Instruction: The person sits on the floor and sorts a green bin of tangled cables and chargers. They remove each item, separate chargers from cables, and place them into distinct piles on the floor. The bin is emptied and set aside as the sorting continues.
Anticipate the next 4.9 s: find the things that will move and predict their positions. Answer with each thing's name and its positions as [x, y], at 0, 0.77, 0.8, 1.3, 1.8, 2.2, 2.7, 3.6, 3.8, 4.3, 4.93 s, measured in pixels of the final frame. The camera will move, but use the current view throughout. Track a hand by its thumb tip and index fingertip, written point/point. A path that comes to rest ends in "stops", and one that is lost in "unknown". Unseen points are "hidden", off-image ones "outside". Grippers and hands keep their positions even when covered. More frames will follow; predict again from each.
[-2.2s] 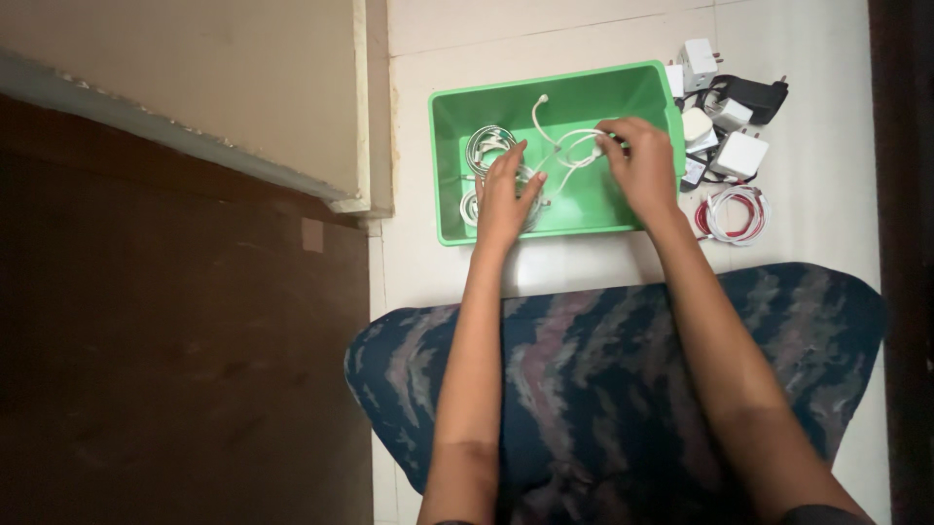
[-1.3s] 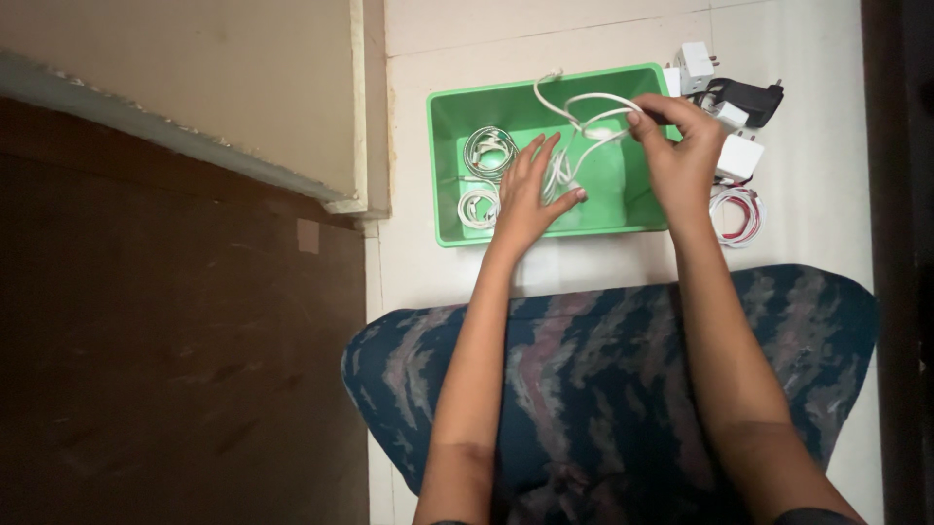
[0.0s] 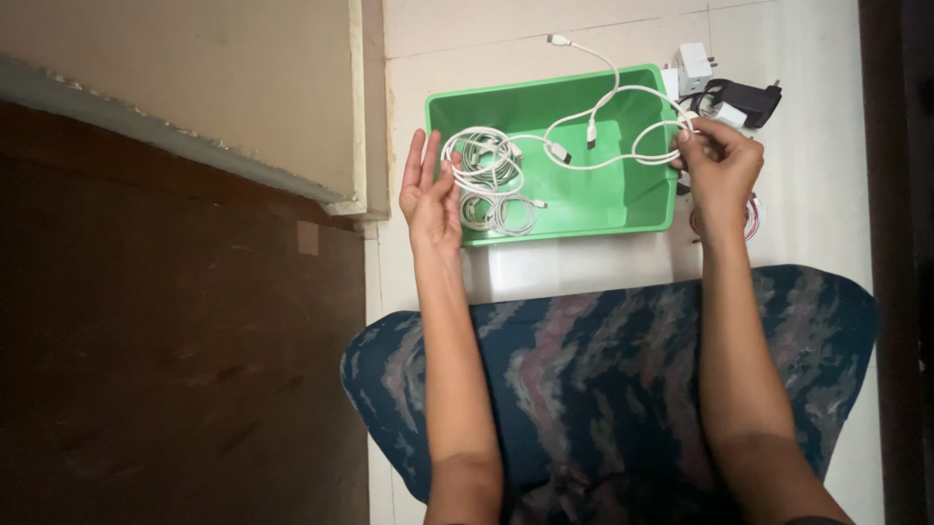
tangled white cable bundle: [552, 146] [567, 179] [568, 179] [569, 196] [600, 198] [619, 186] [629, 183] [589, 236] [614, 231] [580, 212] [637, 222]
left hand: [452, 169]/[422, 132] [542, 183]/[530, 135] [545, 183]/[534, 136] [540, 184]/[531, 155] [565, 184]/[575, 177] [559, 175]/[564, 163] [644, 233]/[624, 166] [601, 241]/[578, 224] [607, 240]/[595, 226] [519, 174]/[539, 177] [588, 195]/[605, 199]
right hand: [682, 133]/[684, 124] [630, 157]/[629, 144] [628, 159]/[627, 145] [579, 202]/[590, 157] [628, 168]/[623, 161] [665, 162]/[660, 147] [644, 185]/[631, 165] [586, 232]/[593, 211] [665, 181]/[657, 174] [759, 178]/[744, 173] [709, 191]/[697, 183]

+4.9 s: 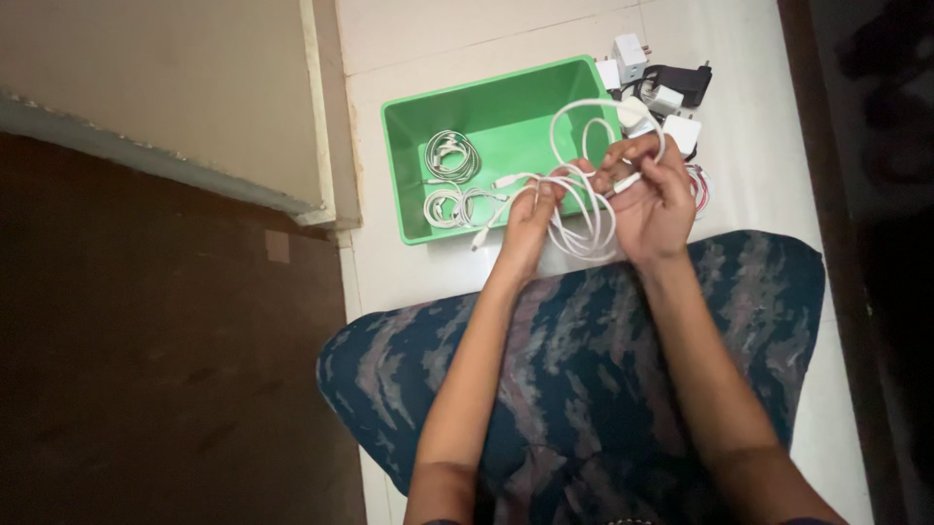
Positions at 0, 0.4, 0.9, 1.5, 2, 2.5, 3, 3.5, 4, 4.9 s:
tangled white cable bundle: [581, 197] [543, 196] [565, 182] [691, 122] [686, 156] [661, 168] stops
coiled green-and-white cable: [451, 156] [451, 156] [451, 156] [451, 156] [451, 156] [451, 156] [451, 156] [451, 156] [435, 161] [580, 104]
left hand: [545, 182]/[563, 186] [519, 176]/[536, 172] [541, 168]/[543, 158] [668, 138]/[643, 100] [652, 167]/[622, 132] [674, 219]/[622, 191] [444, 175]/[446, 161] [418, 170]/[406, 148] [415, 163]/[409, 145] [463, 153]/[479, 139]
right hand: [649, 165]/[637, 158] [634, 141]/[601, 138] [574, 162]/[583, 138] [698, 115]/[690, 106] [686, 147]/[686, 140] [698, 129]/[700, 128] [620, 129]/[620, 124] [465, 159]/[475, 136] [465, 154]/[464, 144] [604, 117]/[601, 102]

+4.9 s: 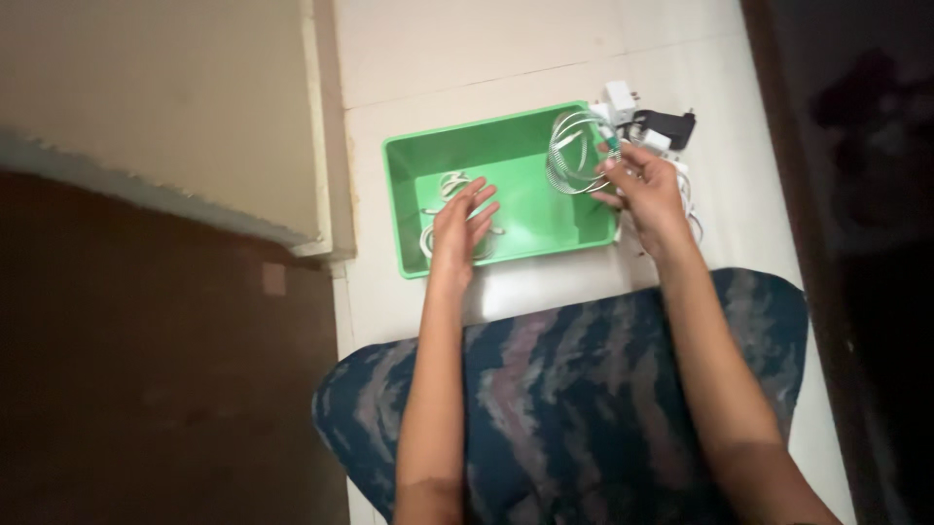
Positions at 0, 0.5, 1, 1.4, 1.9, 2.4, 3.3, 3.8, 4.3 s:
coiled green-and-white cable: [582, 152] [668, 159] [640, 177] stops
coiled cream cable: [457, 184] [457, 184] [457, 184] [457, 184] [457, 184] [458, 191] [536, 160] [671, 145] [646, 147]
left hand: [467, 196]/[482, 182] [468, 204]/[483, 192] [470, 208]/[483, 195] [419, 208]/[428, 194] [426, 191]/[432, 189] [417, 193]/[444, 193] [479, 177]/[503, 157] [470, 186]/[493, 166] [455, 199]/[475, 180]
right hand: [605, 165]/[602, 149] [687, 172]/[683, 163] [655, 187]/[662, 177] [661, 168]/[669, 154] [468, 184]/[480, 167] [473, 190]/[475, 187] [563, 172]/[558, 161] [688, 157]/[685, 153] [664, 154]/[664, 150]

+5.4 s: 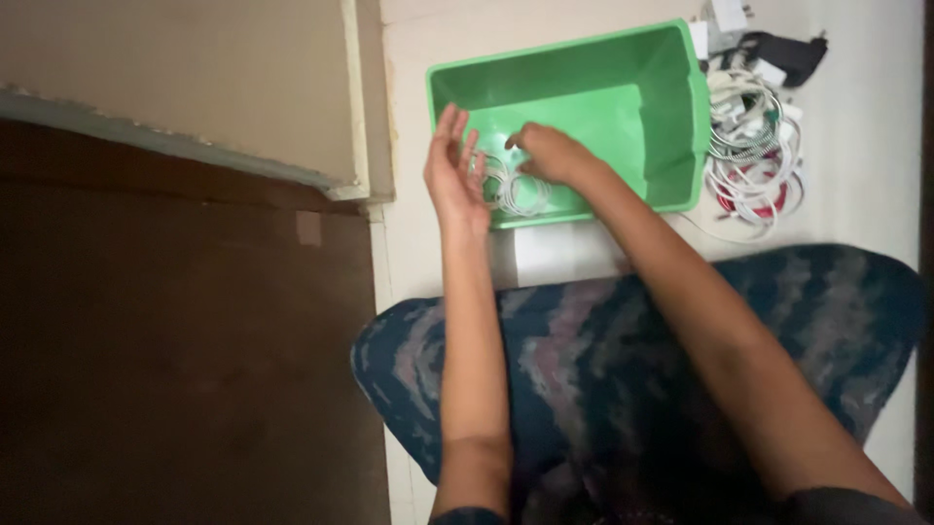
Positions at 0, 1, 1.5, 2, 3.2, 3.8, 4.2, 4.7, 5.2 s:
thin coiled white cable: [521, 190] [549, 123] [570, 123] [604, 138] [634, 140] [682, 132] [767, 118] [739, 117] [754, 124]
left hand: [440, 131]/[451, 106] [512, 114]/[522, 96] [540, 115]/[545, 93] [592, 141]/[577, 109] [615, 150]/[608, 138] [589, 140]/[600, 125] [567, 135]/[585, 126] [545, 132]/[566, 124] [449, 139]/[454, 122]
right hand: [522, 172]/[511, 147] [570, 113]/[567, 93] [598, 112]/[593, 99] [633, 112]/[623, 105] [661, 135]/[652, 105] [719, 120]/[708, 93] [805, 104]/[794, 85] [777, 98]/[783, 86] [638, 112]/[632, 97]

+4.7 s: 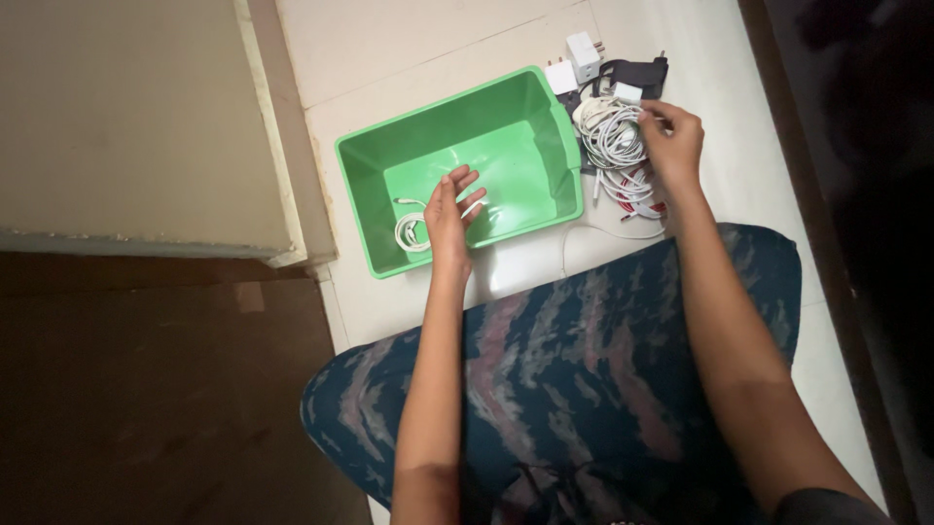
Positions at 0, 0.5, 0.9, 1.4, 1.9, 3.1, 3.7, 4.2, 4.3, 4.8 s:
coiled white USB cable: [414, 232] [414, 232] [414, 232] [420, 228] [421, 221] [495, 166] [552, 165] [627, 131] [627, 129] [612, 137]
left hand: [444, 178]/[465, 168] [370, 198]/[375, 183] [352, 201]/[366, 178] [339, 196]/[348, 174] [347, 193]/[354, 173] [474, 176]/[475, 157] [519, 179]/[513, 155] [500, 187]/[503, 167] [493, 186]/[497, 168] [377, 208]/[389, 198]
right hand: [644, 115]/[647, 105] [518, 148]/[511, 137] [429, 215]/[430, 193] [434, 232]/[432, 211] [436, 214]/[430, 201] [524, 148]/[514, 134] [579, 161]/[577, 139] [644, 127]/[653, 115] [641, 131]/[656, 119] [622, 117]/[633, 109]

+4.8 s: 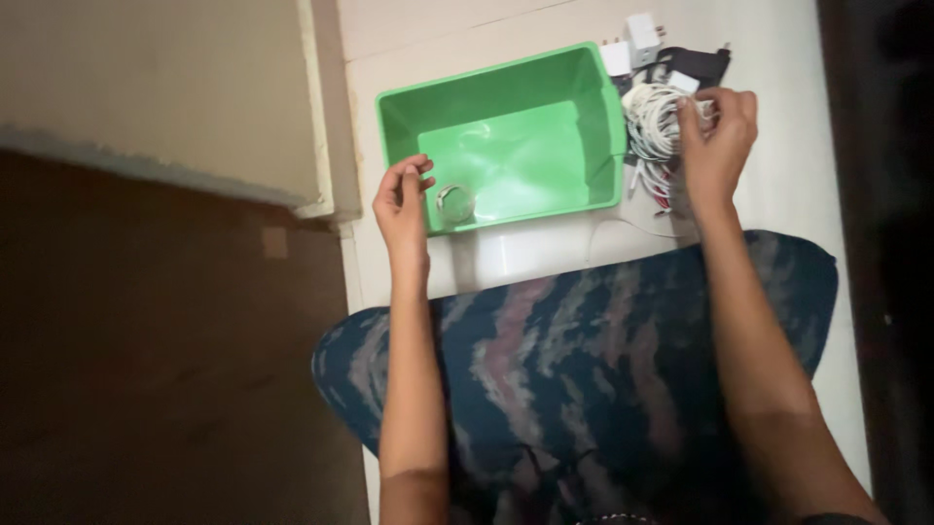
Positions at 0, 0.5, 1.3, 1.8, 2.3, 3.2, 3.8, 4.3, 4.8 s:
green plastic bin: [502, 140] [502, 140] [502, 140] [502, 140] [502, 140] [502, 148] [487, 137] [509, 142] [515, 158]
short white cable loop: [454, 203] [454, 203] [440, 188] [578, 139] [677, 134] [664, 135] stops
left hand: [411, 168]/[424, 159] [384, 169]/[399, 157] [377, 166]/[392, 152] [437, 168]/[436, 155] [452, 178]/[440, 162] [393, 173]/[386, 168] [343, 189]/[365, 168] [402, 184]/[423, 169] [403, 179]/[422, 166]
right hand: [679, 107]/[693, 99] [456, 180]/[452, 171] [451, 183]/[450, 169] [607, 145]/[607, 134] [694, 137]/[699, 132] [620, 147]/[629, 130] [606, 155]/[634, 129] [587, 199]/[584, 202] [580, 230]/[572, 226]

